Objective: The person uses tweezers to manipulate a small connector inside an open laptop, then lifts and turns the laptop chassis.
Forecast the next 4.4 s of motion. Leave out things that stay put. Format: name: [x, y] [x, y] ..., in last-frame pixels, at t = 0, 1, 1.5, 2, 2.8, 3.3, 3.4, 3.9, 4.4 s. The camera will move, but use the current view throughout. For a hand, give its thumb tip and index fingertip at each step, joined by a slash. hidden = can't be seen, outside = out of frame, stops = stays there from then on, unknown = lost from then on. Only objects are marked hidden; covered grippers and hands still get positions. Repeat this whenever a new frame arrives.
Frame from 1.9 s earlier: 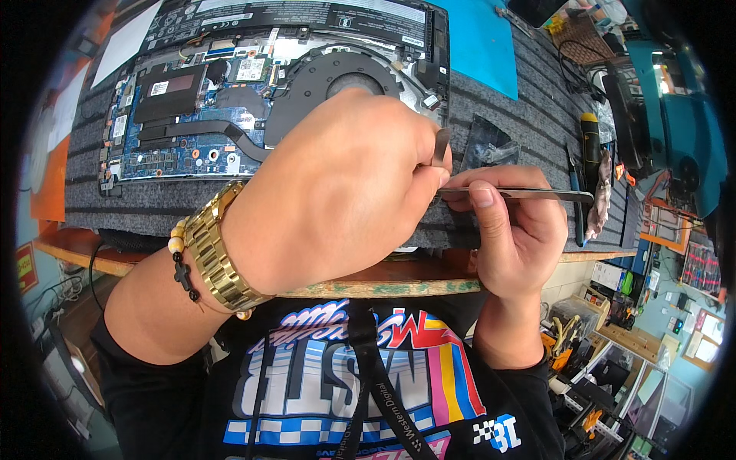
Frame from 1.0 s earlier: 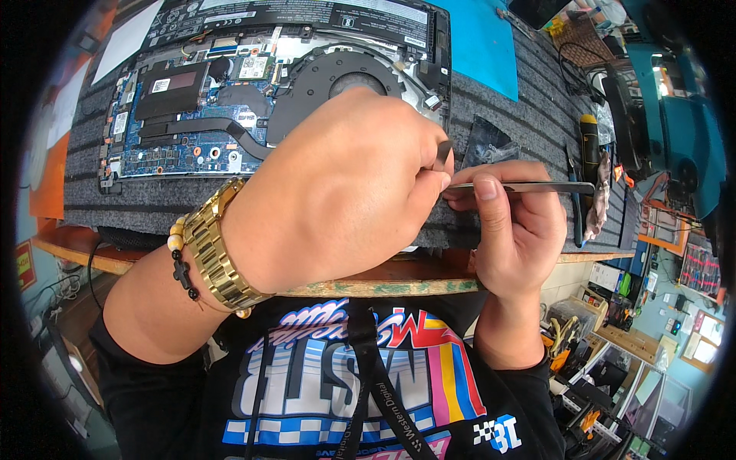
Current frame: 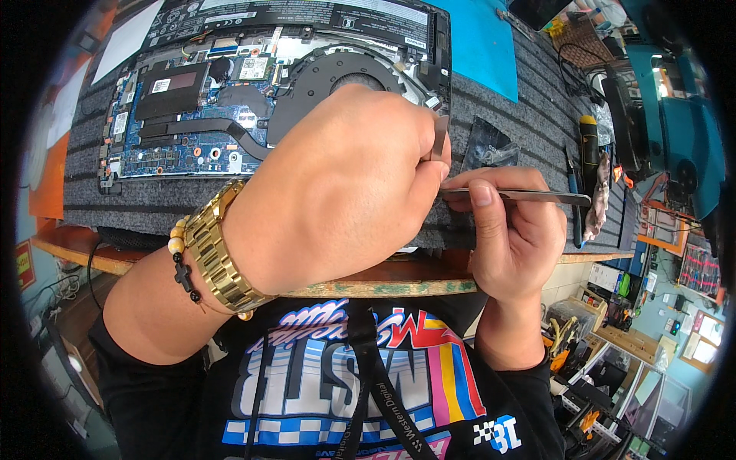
pointed metal tweezers: [515, 195] [516, 195] [516, 185] [515, 188] [515, 186] [514, 190] [514, 190] [514, 176] [515, 167]
flat metal tool: [439, 138] [439, 158] [440, 158] [439, 147] [437, 159] [437, 151] [437, 148] [438, 145] [441, 151]
right hand: [464, 180]/[462, 185] [469, 180]/[464, 183] [468, 176]/[466, 181] [462, 180]/[461, 182] [462, 179]/[461, 182] [463, 181]/[459, 182] [463, 181]/[460, 182] [469, 170]/[469, 176] [467, 162]/[467, 169]

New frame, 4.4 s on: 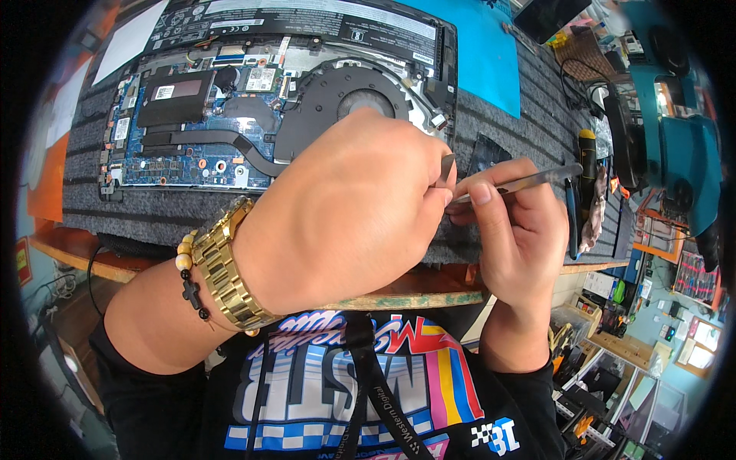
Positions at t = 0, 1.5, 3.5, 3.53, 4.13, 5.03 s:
pointed metal tweezers: [515, 185] [518, 202] [522, 195] stops
flat metal tool: [445, 169] [446, 174] [450, 185] [450, 185] [449, 186] [450, 193]
left hand: [441, 187]/[435, 184] [434, 193]/[431, 193] [432, 203]/[428, 197] [432, 202]/[429, 198] stops
right hand: [469, 180]/[469, 186] [461, 199]/[467, 208] [476, 194]/[480, 198] [475, 194]/[479, 198] [466, 198]/[470, 203] [467, 195]/[470, 199]

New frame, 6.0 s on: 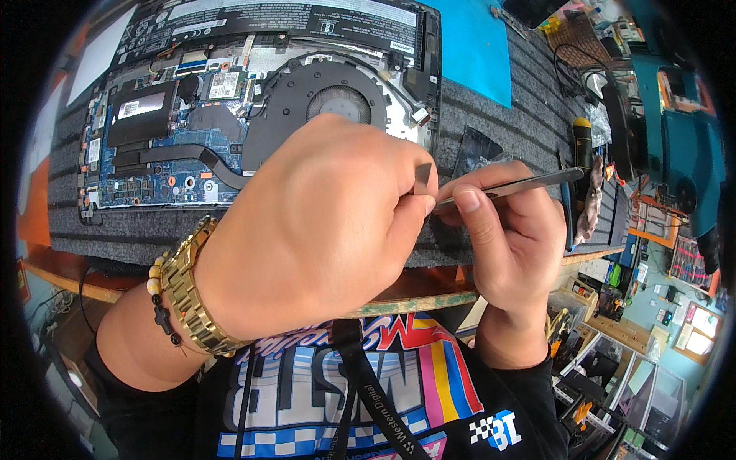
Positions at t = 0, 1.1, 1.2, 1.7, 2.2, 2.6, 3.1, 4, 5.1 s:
pointed metal tweezers: [509, 189] [511, 200] [512, 200] [508, 219] [480, 267] [476, 278] [483, 263] [481, 210] [425, 195]
flat metal tool: [422, 178] [420, 173] [420, 173] [415, 169] [405, 159] [396, 149] [394, 142] [407, 136] [420, 158]
left hand: [420, 193]/[418, 190] [420, 192]/[416, 192] [419, 191]/[415, 193] [418, 190]/[413, 189] [412, 191]/[411, 183] [410, 187]/[405, 179] [411, 184]/[404, 172] [419, 182]/[406, 168] [444, 196]/[429, 188]
right hand: [453, 189]/[456, 190] [462, 195]/[462, 195] [466, 197]/[465, 190] [457, 207]/[456, 206] [432, 246]/[457, 237] [425, 248]/[454, 241] [443, 242]/[458, 238] [490, 220]/[471, 227] [432, 197]/[457, 226]

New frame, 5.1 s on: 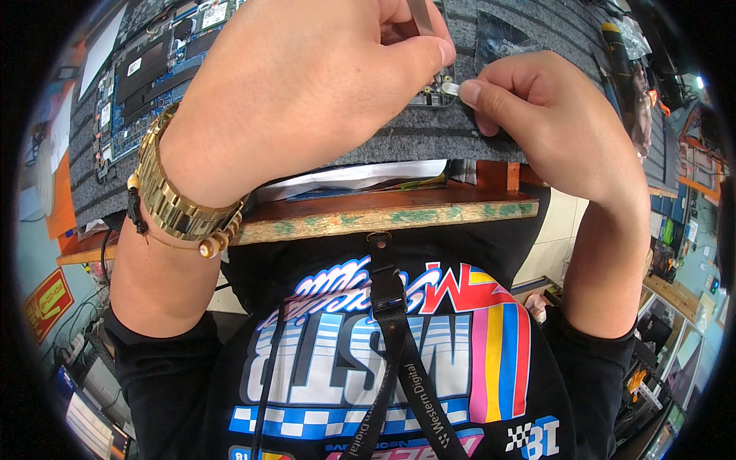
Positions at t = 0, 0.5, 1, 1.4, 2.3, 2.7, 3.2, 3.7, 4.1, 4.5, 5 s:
pointed metal tweezers: [453, 89] [452, 89] [530, 69] [513, 85] [609, 145] [549, 130] [544, 132] [545, 132] [541, 136] [536, 133] [535, 129]
flat metal tool: [422, 20] [421, 21] [423, 18] [427, 21] [424, 11] [427, 10] [431, 11] [436, 47] outside outside [429, 43]
left hand: [460, 50]/[446, 58] [470, 51]/[450, 61] [464, 52]/[442, 61] [470, 58]/[453, 61] [461, 42]/[449, 49] [462, 47]/[446, 51] [462, 37]/[456, 43] [453, 14]/[440, 27] [434, 14]/[402, 38] [426, 10]/[425, 29] [419, 82]/[400, 56]
right hand: [461, 87]/[498, 124] [463, 86]/[503, 127] [498, 85]/[501, 105] [497, 87]/[479, 73] [613, 125]/[577, 108] [518, 116]/[517, 98] [511, 114]/[512, 102] [516, 114]/[516, 103] [511, 116]/[509, 111] [503, 114]/[502, 112] [502, 111]/[501, 108]

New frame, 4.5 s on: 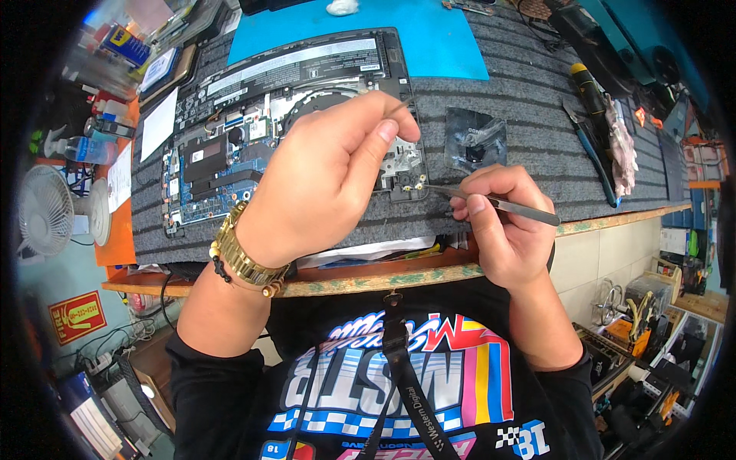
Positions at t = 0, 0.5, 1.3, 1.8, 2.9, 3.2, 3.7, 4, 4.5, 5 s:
pointed metal tweezers: [497, 204] [495, 201] [495, 197] [497, 192] [499, 192] [501, 191] [496, 187] [496, 183] [496, 177] [495, 175]
flat metal tool: [403, 108] [410, 146] [413, 147] [413, 148] [415, 148] stops
left hand: [395, 133]/[400, 143] [405, 178]/[390, 160] [409, 178]/[393, 169] [409, 178]/[392, 162] stops
right hand: [469, 194]/[468, 192] [467, 191]/[466, 189] [469, 189]/[465, 188] [472, 183]/[467, 183] [477, 183]/[471, 185] [485, 184]/[478, 182] [477, 180]/[470, 178] unknown

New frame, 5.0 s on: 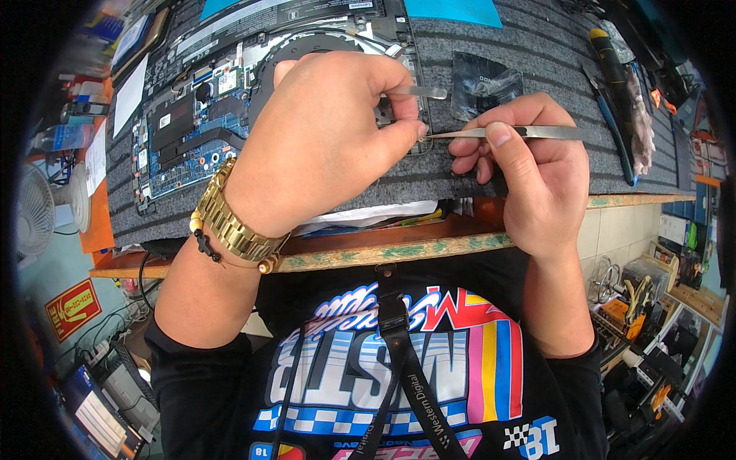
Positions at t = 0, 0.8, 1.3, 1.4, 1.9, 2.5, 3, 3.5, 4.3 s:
open laptop chassis: [253, 89] [253, 89] [253, 89] [253, 89] [253, 89] [253, 89] [253, 89] [253, 89] [233, 125]
pointed metal tweezers: [514, 132] [519, 131] [525, 132] [536, 135] [564, 157] [556, 154] [557, 151] [534, 159] [531, 147]
flat metal tool: [420, 92] [420, 90] [395, 51] [391, 43] hidden hidden hidden hidden [113, 183]
left hand: [411, 127]/[386, 113] [410, 124]/[388, 111] [398, 69]/[373, 79] [391, 69]/[369, 88] outside/[343, 27] unknown
right hand: [492, 122]/[482, 121] [499, 121]/[488, 120] [544, 114]/[520, 119] [561, 116]/[533, 122] [600, 111]/[553, 144] [594, 105]/[554, 137] [593, 105]/[554, 134] [552, 99]/[526, 156] [530, 92]/[505, 156]

